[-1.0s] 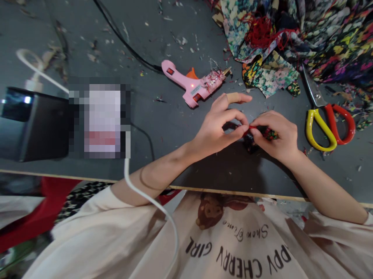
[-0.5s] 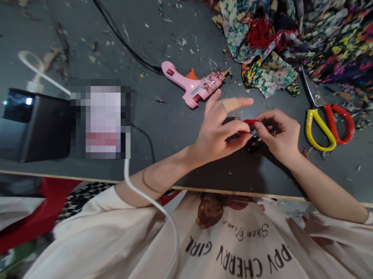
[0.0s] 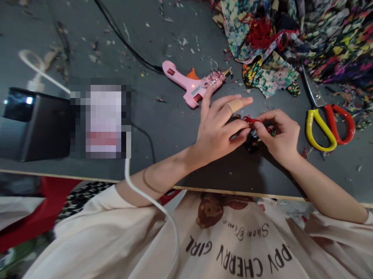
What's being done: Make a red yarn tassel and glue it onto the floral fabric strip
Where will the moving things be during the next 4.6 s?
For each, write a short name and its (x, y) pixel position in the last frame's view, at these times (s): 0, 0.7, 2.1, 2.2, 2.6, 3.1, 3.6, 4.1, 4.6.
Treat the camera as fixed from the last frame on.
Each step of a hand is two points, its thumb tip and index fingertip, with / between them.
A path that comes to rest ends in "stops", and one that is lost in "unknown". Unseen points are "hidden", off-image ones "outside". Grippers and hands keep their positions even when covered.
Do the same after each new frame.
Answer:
pink hot glue gun: (196, 88) (196, 88) (196, 88) (196, 88) (198, 89) (197, 95) (204, 120) (207, 126) (208, 127)
left hand: (248, 127)/(247, 129) (241, 130)/(246, 132) (248, 135)/(249, 126) (247, 131)/(250, 122) (183, 84)/(201, 71) (198, 95)/(196, 88) (209, 119)/(204, 114) (208, 108)/(202, 118) (208, 107)/(211, 110)
right hand: (256, 123)/(252, 124) (250, 129)/(248, 133) (251, 130)/(248, 132) (250, 129)/(248, 133) (254, 125)/(252, 130) (256, 122)/(252, 127) (253, 123)/(251, 125) (253, 123)/(249, 126) (253, 124)/(248, 127)

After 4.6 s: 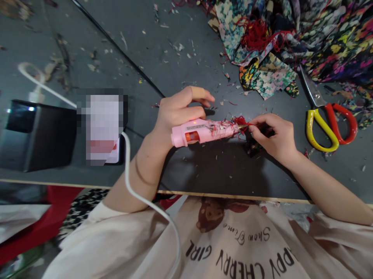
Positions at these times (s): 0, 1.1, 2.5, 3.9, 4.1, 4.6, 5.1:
pink hot glue gun: (206, 131) (205, 129) (193, 99) stops
floral fabric strip with red yarn tassel: (248, 129) (247, 130) (244, 130) (239, 138) (239, 138) (239, 140) (241, 135)
left hand: (205, 111)/(208, 114) (206, 112)/(201, 122) (245, 143)/(236, 136) (236, 134)/(234, 134) (237, 134)/(235, 136) (239, 138)/(238, 138) (238, 127)/(241, 130)
right hand: (252, 126)/(247, 129) (249, 127)/(246, 130) (247, 130)/(244, 132) (242, 140)/(237, 144) (241, 141)/(237, 144) (241, 141)/(238, 143) (245, 132)/(243, 135)

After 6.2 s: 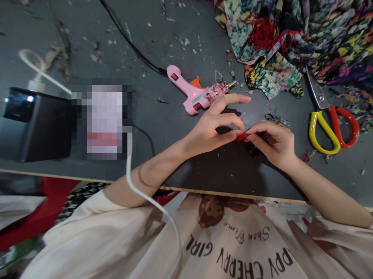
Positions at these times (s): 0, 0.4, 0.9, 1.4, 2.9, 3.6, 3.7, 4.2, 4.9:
floral fabric strip with red yarn tassel: (244, 137) (245, 139) (245, 139) (247, 130) (248, 129) (247, 129) (247, 129) (246, 128) (246, 132)
left hand: (243, 135)/(244, 132) (245, 139)/(244, 137) (249, 137)/(244, 137) (245, 128)/(243, 127) (248, 132)/(247, 129) (245, 131)/(241, 130) (244, 131)/(242, 132) (246, 129)/(248, 119) (244, 130)/(246, 129)
right hand: (247, 136)/(244, 138) (249, 135)/(246, 137) (248, 132)/(246, 135) (249, 125)/(248, 131) (249, 124)/(248, 128) (248, 124)/(248, 128) stops

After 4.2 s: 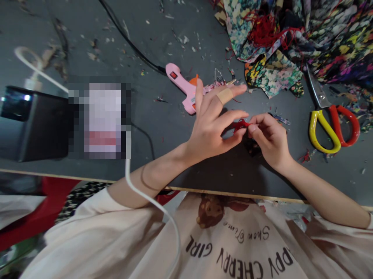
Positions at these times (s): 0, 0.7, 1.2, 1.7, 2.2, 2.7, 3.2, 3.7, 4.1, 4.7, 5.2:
floral fabric strip with red yarn tassel: (245, 127) (246, 131) (252, 132) (253, 124) (251, 125) (251, 125) (251, 124) (251, 130) (251, 128) (249, 129) (248, 132)
left hand: (246, 128)/(248, 118) (244, 129)/(246, 128) (239, 133)/(258, 130) (243, 137)/(251, 137) (242, 128)/(239, 129) (242, 127)/(238, 128) (243, 132)/(228, 137) (243, 136)/(241, 140) (246, 129)/(246, 132) (245, 130)/(248, 131) (249, 130)/(250, 129)
right hand: (249, 125)/(248, 129) (247, 126)/(248, 130) (252, 118)/(253, 127) (257, 114)/(257, 124) (256, 114)/(257, 124) (256, 114)/(257, 123) (256, 114)/(257, 123) (254, 115)/(256, 125) (253, 116)/(254, 126) (249, 122)/(251, 130) (249, 124)/(250, 130)

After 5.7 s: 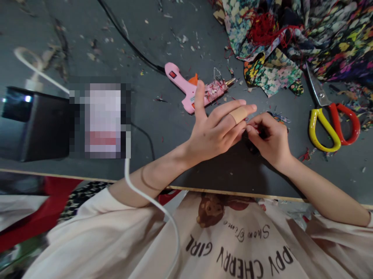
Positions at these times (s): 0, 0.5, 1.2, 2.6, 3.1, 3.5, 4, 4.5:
left hand: (244, 128)/(250, 126) (245, 126)/(245, 127) (241, 123)/(239, 129) (241, 126)/(238, 130) (225, 111)/(230, 120) (238, 122)/(237, 124) (237, 121)/(237, 123) (237, 123)/(236, 126)

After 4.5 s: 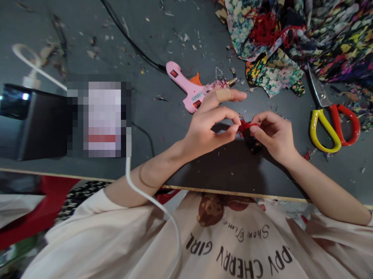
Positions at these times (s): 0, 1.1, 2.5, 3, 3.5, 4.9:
left hand: (239, 123)/(237, 126) (236, 119)/(234, 122) (232, 123)/(229, 132) (246, 136)/(246, 124) (242, 131)/(244, 129) (237, 121)/(240, 124)
right hand: (249, 127)/(252, 129) (249, 128)/(252, 129) (249, 128)/(251, 130) (247, 131)/(248, 132) (245, 132)/(246, 133) (248, 133)/(245, 136)

